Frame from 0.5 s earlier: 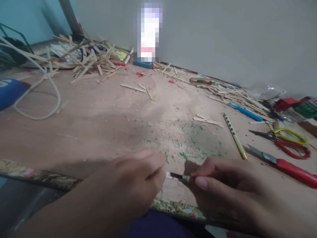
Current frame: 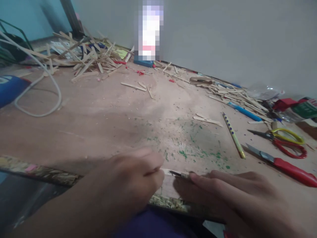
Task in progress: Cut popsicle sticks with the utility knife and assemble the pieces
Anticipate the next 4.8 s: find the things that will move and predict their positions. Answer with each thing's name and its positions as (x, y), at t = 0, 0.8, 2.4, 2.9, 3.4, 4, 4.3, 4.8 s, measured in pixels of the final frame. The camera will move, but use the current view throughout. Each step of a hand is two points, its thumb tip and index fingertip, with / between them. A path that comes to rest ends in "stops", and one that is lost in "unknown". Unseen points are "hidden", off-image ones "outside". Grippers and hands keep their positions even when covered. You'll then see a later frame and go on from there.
wooden-handled craft knife: (198, 181) (197, 181) (193, 178) (206, 175) (205, 179) (213, 163) (221, 176) (221, 176)
popsicle stick: (166, 172) (165, 172) (164, 171) hidden hidden (170, 162) (180, 153) (183, 150)
left hand: (142, 172)/(153, 193) (139, 177)/(157, 190) (135, 179)/(161, 186) unknown
right hand: (204, 186)/(193, 195) (201, 182)/(202, 199) (197, 176)/(197, 196) (197, 160)/(199, 183) (200, 179)/(187, 183) (231, 150)/(217, 152) (235, 127)/(230, 136) (211, 119)/(205, 122)

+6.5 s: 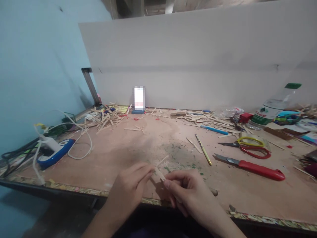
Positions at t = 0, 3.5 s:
wooden-handled craft knife: (212, 191) (157, 164)
popsicle stick: (160, 163) (159, 191)
notched popsicle stick: (161, 177) (197, 147)
left hand: (150, 171)/(158, 174) (146, 191)/(156, 199)
right hand: (159, 179)/(161, 196) (163, 163)/(164, 172)

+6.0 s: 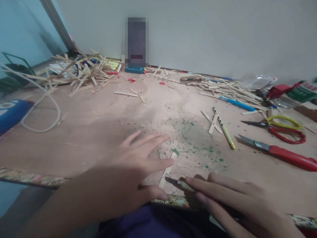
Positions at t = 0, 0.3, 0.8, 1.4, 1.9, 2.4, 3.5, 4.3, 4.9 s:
wooden-handled craft knife: hidden (188, 188) (189, 187) (193, 186) (189, 188) (188, 186) (192, 186) (191, 182) (188, 182)
popsicle stick: (168, 170) (167, 171) (168, 171) (169, 171) (168, 172) (167, 171) (157, 177) (167, 171) (165, 171)
left hand: (160, 187)/(176, 166) (162, 193)/(175, 167) (164, 195)/(174, 166) (163, 196)/(174, 165) (166, 199)/(174, 165) (164, 197)/(171, 163) (139, 165)/(164, 165) (142, 161)/(157, 175) (148, 162)/(156, 176)

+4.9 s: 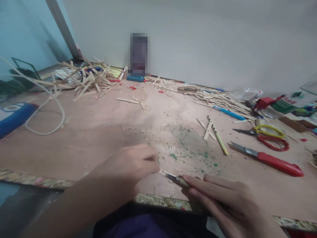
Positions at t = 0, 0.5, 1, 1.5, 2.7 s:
wooden-handled craft knife: (186, 184) (203, 186) (198, 192) (186, 162) (186, 179)
popsicle stick: (164, 174) (169, 187) (168, 183) (162, 178) (160, 178)
left hand: (149, 165)/(156, 179) (153, 176)/(152, 192) (151, 183)/(149, 198) (145, 163)/(166, 166) (129, 174)/(145, 186)
right hand: (190, 186)/(174, 180) (211, 190)/(198, 183) (205, 195)/(186, 190) (188, 166)/(176, 165) (194, 182)/(176, 176)

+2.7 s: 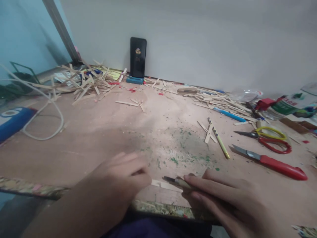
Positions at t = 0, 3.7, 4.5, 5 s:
wooden-handled craft knife: (188, 186) hidden hidden (181, 193)
left hand: (129, 181)/(145, 193) (132, 191)/(150, 198) (133, 192)/(150, 200) (131, 190)/(145, 203)

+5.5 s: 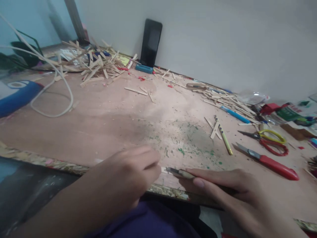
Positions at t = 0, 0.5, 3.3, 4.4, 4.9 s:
popsicle stick: (164, 171) (164, 170) (171, 177) hidden hidden
left hand: (138, 173)/(157, 179) (136, 177)/(152, 185) (149, 166)/(158, 176) unknown
right hand: (190, 179)/(180, 187) (197, 184)/(176, 172) unknown

